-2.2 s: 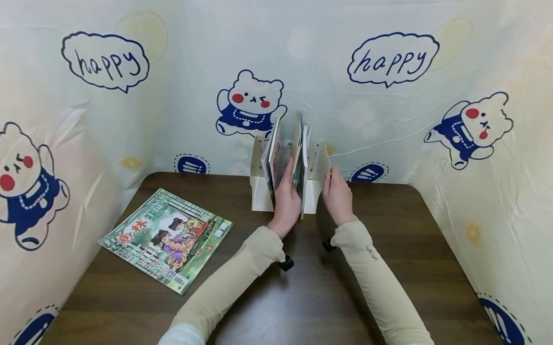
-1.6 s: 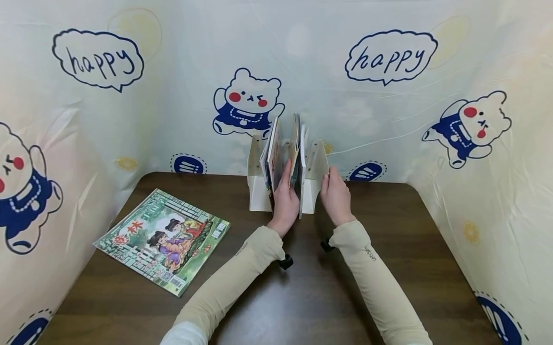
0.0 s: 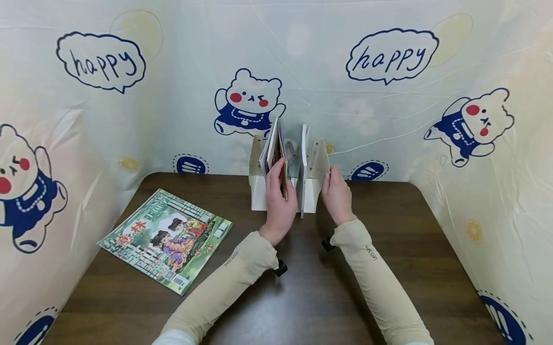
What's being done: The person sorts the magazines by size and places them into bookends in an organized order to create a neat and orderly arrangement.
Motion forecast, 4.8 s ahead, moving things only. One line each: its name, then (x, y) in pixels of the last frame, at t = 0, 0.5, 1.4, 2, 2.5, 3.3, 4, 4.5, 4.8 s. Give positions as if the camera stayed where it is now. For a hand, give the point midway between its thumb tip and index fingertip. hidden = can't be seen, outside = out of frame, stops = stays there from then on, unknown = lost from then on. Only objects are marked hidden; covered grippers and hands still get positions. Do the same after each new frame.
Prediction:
left hand: (279, 169) (273, 175) (261, 189) (234, 196) (200, 202) (146, 217) (121, 244) (122, 252) (119, 250)

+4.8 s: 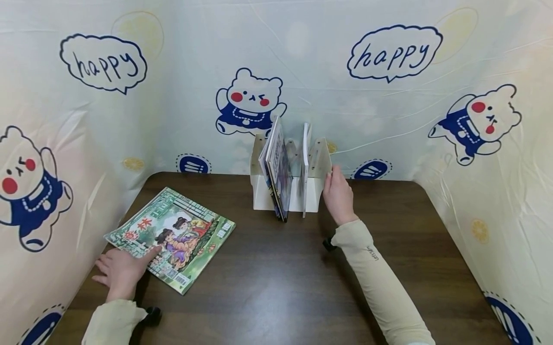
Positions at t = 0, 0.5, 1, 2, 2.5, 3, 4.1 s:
green illustrated magazine: (169, 238) (171, 238) (173, 237) hidden hidden hidden (183, 209)
left hand: (123, 249) (124, 240) (143, 249) unknown

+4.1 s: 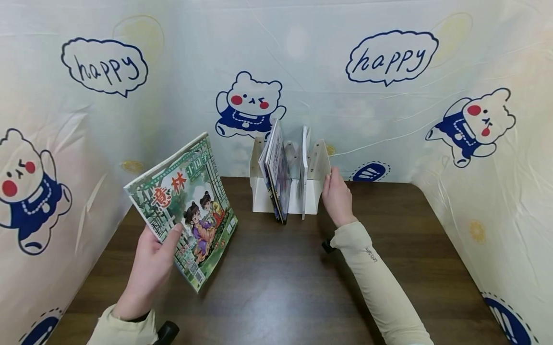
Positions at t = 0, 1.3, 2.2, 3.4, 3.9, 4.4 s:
green illustrated magazine: (184, 211) (237, 197) (248, 174) (251, 163) stops
left hand: (170, 209) (222, 201) (236, 182) (242, 175) stops

